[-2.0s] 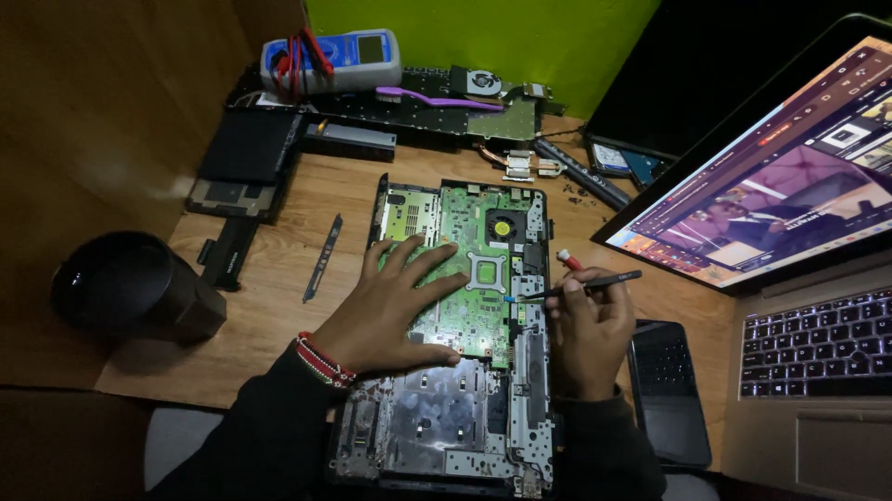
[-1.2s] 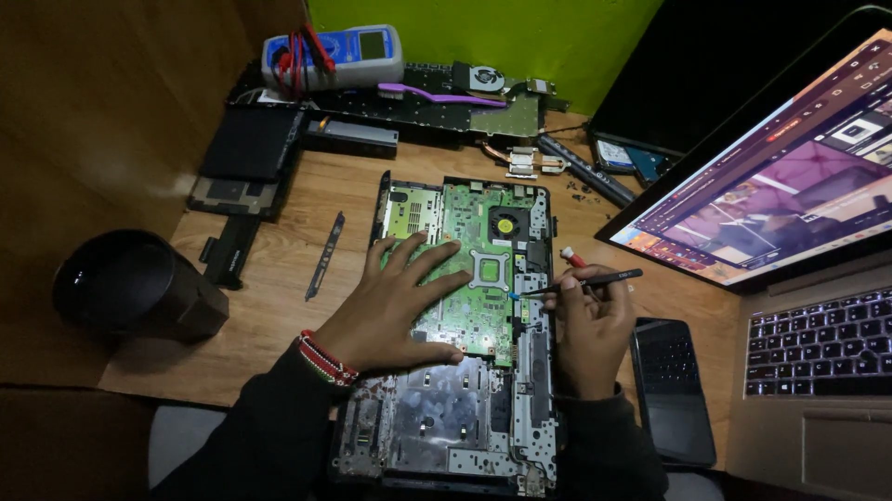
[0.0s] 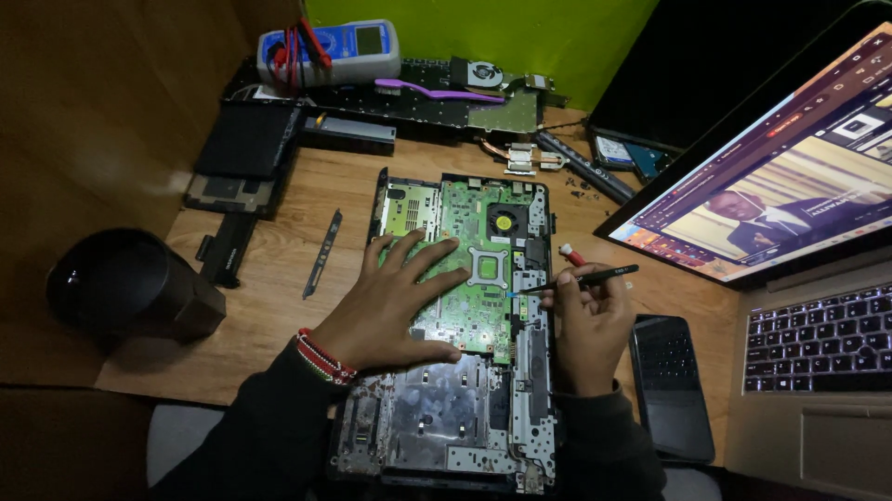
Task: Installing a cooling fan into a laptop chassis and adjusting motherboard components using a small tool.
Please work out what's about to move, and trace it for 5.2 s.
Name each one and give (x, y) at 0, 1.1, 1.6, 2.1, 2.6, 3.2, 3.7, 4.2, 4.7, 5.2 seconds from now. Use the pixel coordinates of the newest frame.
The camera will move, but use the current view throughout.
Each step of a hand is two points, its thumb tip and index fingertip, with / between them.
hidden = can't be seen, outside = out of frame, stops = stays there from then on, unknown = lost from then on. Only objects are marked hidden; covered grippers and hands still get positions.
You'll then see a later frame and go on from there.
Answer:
black metal tweezers: (577, 281) (574, 284) (576, 288) (570, 293) (565, 291) (570, 295) (574, 298) (566, 309) (542, 322) (583, 305)
left hand: (465, 366)/(469, 279) (503, 379)/(511, 299) (483, 364)/(507, 301) (478, 360)/(501, 301) (478, 359)/(500, 301) (479, 360)/(503, 300) (480, 360)/(504, 302) (480, 361)/(500, 305) (479, 359)/(501, 302) (483, 350)/(501, 302)
right hand: (568, 273)/(574, 274) (561, 276)/(566, 278) (557, 292)/(564, 269) (550, 304)/(545, 275) (540, 302)/(538, 280) (551, 292)/(561, 290) (560, 292)/(568, 289) (548, 309)/(558, 303) (516, 335)/(522, 325) (574, 296)/(581, 286)

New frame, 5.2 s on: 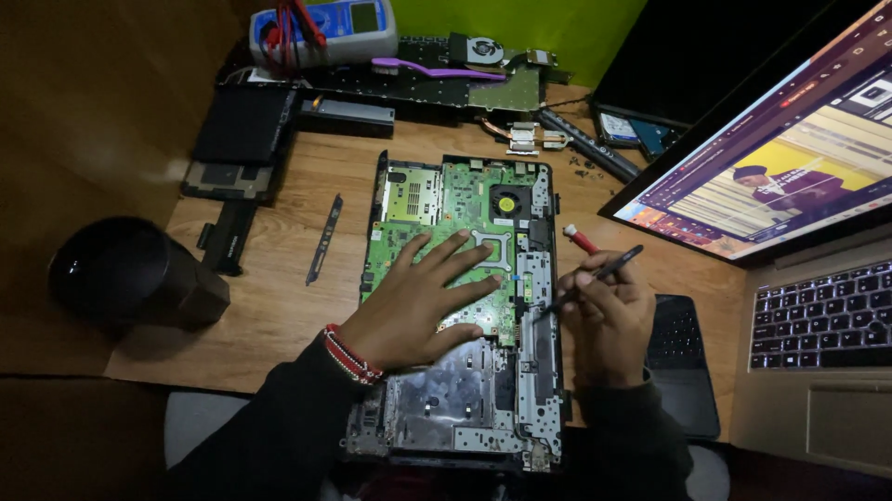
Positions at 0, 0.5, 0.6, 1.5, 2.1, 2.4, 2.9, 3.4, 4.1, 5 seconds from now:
black metal tweezers: (587, 284) (580, 277) (585, 280) (599, 276) (600, 275) (597, 276) (591, 276) (589, 277) (589, 278) (603, 270)
left hand: (486, 331)/(503, 282) (484, 335)/(500, 288) (486, 339)/(503, 301) (490, 361)/(504, 327) (470, 314)/(475, 271) (476, 323)/(482, 284) (483, 330)/(499, 288) (486, 332)/(501, 291) stops
right hand: (577, 275)/(584, 264) (573, 265)/(584, 259) (581, 265)/(592, 260) (588, 264)/(598, 260) (594, 262)/(602, 259) (590, 263)/(599, 260) stops

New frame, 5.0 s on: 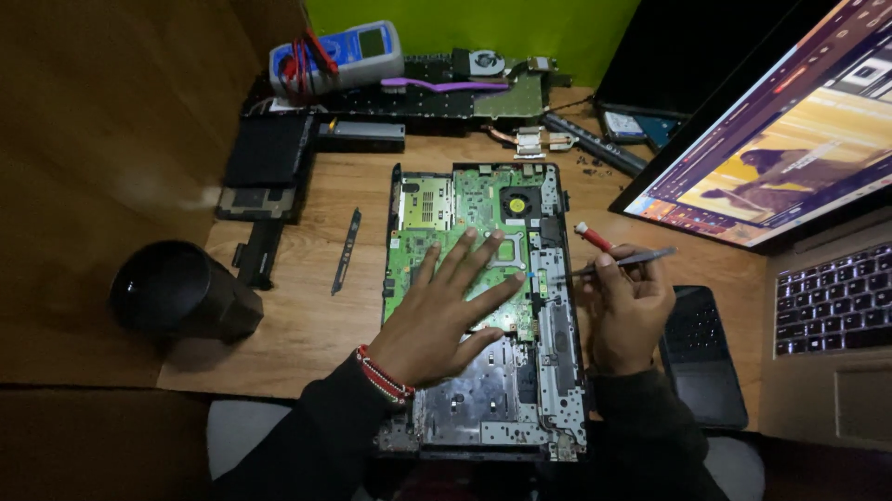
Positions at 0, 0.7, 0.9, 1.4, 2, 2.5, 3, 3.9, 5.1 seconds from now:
black metal tweezers: (619, 263) (591, 147) (604, 148) (586, 152) (585, 159) (566, 157) stops
left hand: (506, 333)/(522, 285) (510, 263)/(520, 228) (508, 280)/(516, 234) (510, 279)/(519, 229) (510, 281)/(519, 229) (510, 279)/(519, 228) (510, 280)/(519, 229) (519, 262)/(520, 210) (522, 237)/(517, 199)
right hand: (601, 255)/(612, 256) (567, 141)/(570, 134) (590, 143)/(594, 139) (576, 156)/(571, 154) (577, 162)/(569, 159) (552, 160)/(552, 157) (552, 158)/(553, 155) (554, 155)/(555, 157) (558, 161)/(563, 156)

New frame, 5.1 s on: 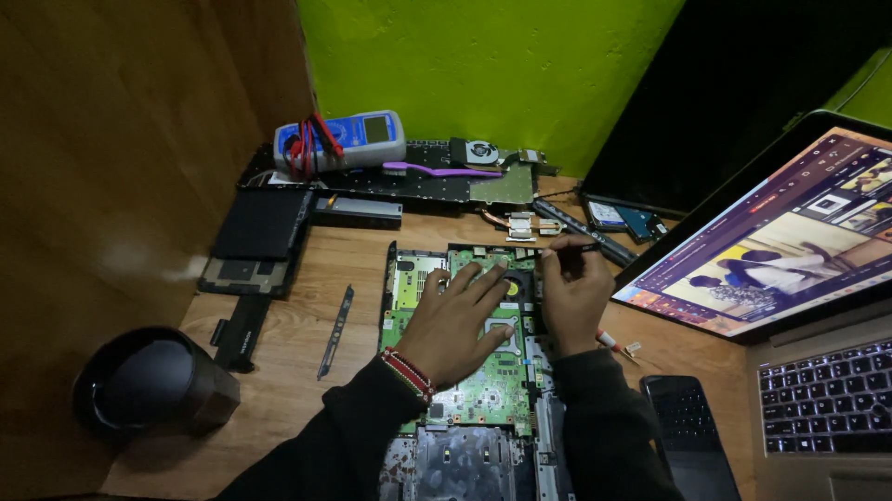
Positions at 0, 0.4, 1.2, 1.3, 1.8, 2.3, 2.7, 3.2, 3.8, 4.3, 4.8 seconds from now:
right hand: (548, 252)/(552, 248) (543, 254)/(546, 250) (543, 252)/(547, 247) (545, 253)/(548, 248) (540, 251)/(543, 247) (538, 249)/(540, 247) stops

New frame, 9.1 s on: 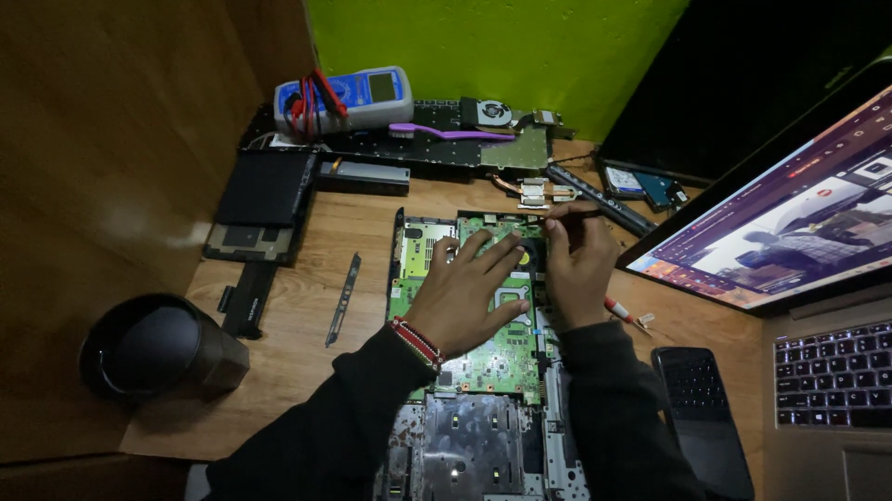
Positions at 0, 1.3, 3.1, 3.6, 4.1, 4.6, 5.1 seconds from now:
black metal tweezers: (566, 217) (566, 218) (606, 213) (589, 214) stops
left hand: (531, 302)/(521, 254) (532, 304)/(522, 256) (268, 403)/(286, 404) unknown
right hand: (550, 216)/(553, 215) (551, 216)/(550, 217) (591, 206)/(593, 205) (578, 212)/(574, 212) stops

